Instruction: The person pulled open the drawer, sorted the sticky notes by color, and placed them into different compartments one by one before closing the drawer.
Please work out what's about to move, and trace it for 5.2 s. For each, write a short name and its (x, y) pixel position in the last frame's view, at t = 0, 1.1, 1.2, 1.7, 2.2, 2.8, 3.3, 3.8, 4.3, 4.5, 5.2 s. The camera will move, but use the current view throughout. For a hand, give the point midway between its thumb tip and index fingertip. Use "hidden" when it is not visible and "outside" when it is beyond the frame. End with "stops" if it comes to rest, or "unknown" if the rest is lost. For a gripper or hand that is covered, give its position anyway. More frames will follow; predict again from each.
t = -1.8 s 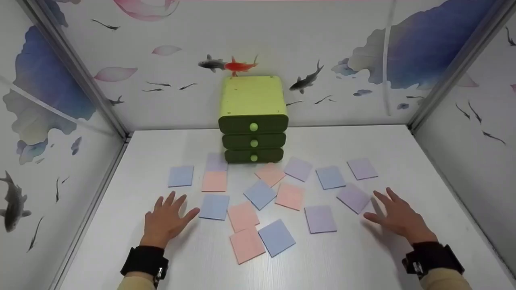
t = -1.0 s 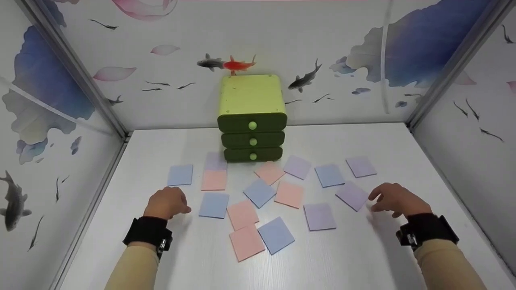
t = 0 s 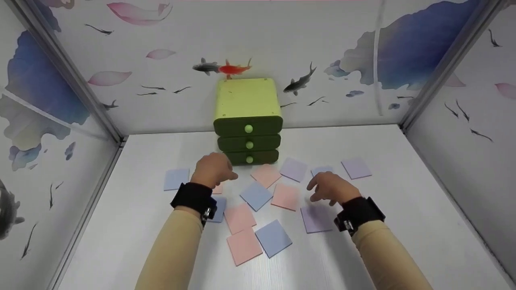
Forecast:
dark green drawer: (248, 126) (248, 125) (249, 125) (248, 124) (248, 128) (248, 133) (249, 138) (249, 142) (250, 146) stops
left hand: (236, 180) (255, 137) (255, 137) (254, 135) (254, 139) (253, 145) (253, 153) (253, 160) (254, 170) (254, 173) (254, 178)
right hand: (313, 196) (283, 198) (283, 196) (283, 197) (286, 198) (286, 203) (284, 206) stops

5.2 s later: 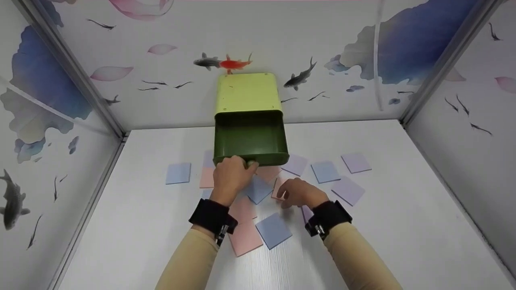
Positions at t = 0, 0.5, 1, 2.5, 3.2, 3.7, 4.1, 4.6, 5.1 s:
purple sticky note pad: (308, 213) (308, 213) (308, 213) (316, 212) (315, 213) (312, 208) (311, 202) (311, 188) (312, 172)
left hand: (254, 171) (251, 185) (255, 193) (259, 197) (260, 197) (248, 185) (225, 172) stops
right hand: (283, 203) (290, 201) (316, 202) (323, 210) (325, 205) (322, 199) (323, 194) (322, 181) (324, 164)

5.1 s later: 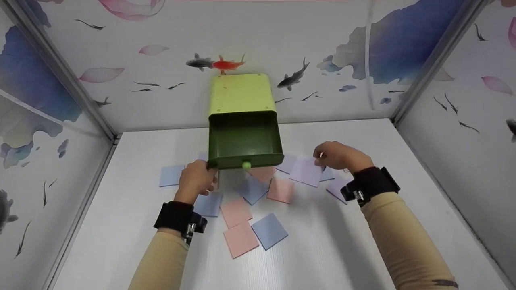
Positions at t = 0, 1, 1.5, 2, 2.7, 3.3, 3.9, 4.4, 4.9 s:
purple sticky note pad: (306, 172) (272, 135) (258, 141) (261, 148) stops
right hand: (318, 163) (283, 128) (266, 133) (269, 142) (272, 143) (279, 141) (320, 149) (343, 170) (347, 187)

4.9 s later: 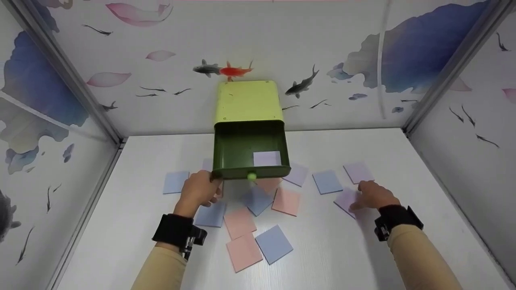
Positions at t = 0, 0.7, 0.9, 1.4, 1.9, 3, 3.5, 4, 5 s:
purple sticky note pad: (348, 201) (348, 201) (348, 202) (350, 203) (353, 206) (343, 181) (321, 149) (284, 142) (269, 154)
right hand: (356, 200) (356, 203) (357, 204) (359, 204) (363, 198) (352, 168) (332, 142) (297, 135) (284, 151)

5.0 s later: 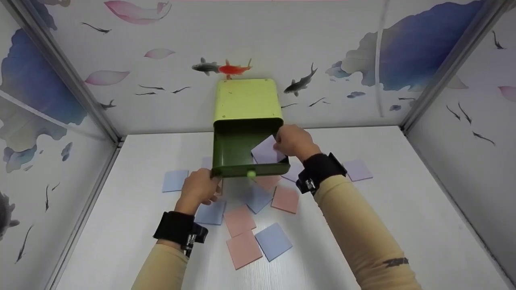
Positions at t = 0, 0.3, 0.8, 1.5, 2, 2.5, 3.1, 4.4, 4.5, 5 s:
purple sticky note pad: (358, 170) (358, 170) (358, 170) (358, 170) (358, 170) (358, 170) (358, 170) (353, 162) stops
right hand: (284, 148) (280, 145) (282, 152) (285, 149) (300, 139) (336, 151) (353, 175) stops

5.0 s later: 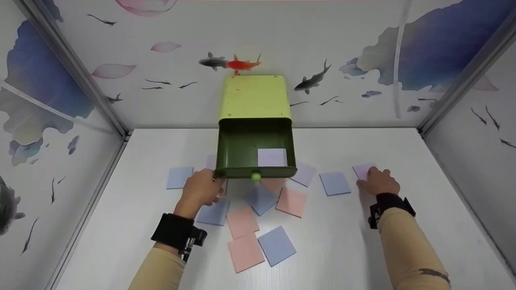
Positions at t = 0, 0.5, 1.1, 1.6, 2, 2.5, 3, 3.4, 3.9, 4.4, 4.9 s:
purple sticky note pad: (364, 172) (362, 176) (365, 182) (366, 186) (364, 176) (341, 160) (321, 145) (313, 141) (286, 145) (273, 152) (271, 156)
right hand: (366, 180) (368, 183) (373, 186) (381, 184) (378, 174) (357, 156) (338, 142) (330, 137) (302, 140) (290, 152) (290, 157)

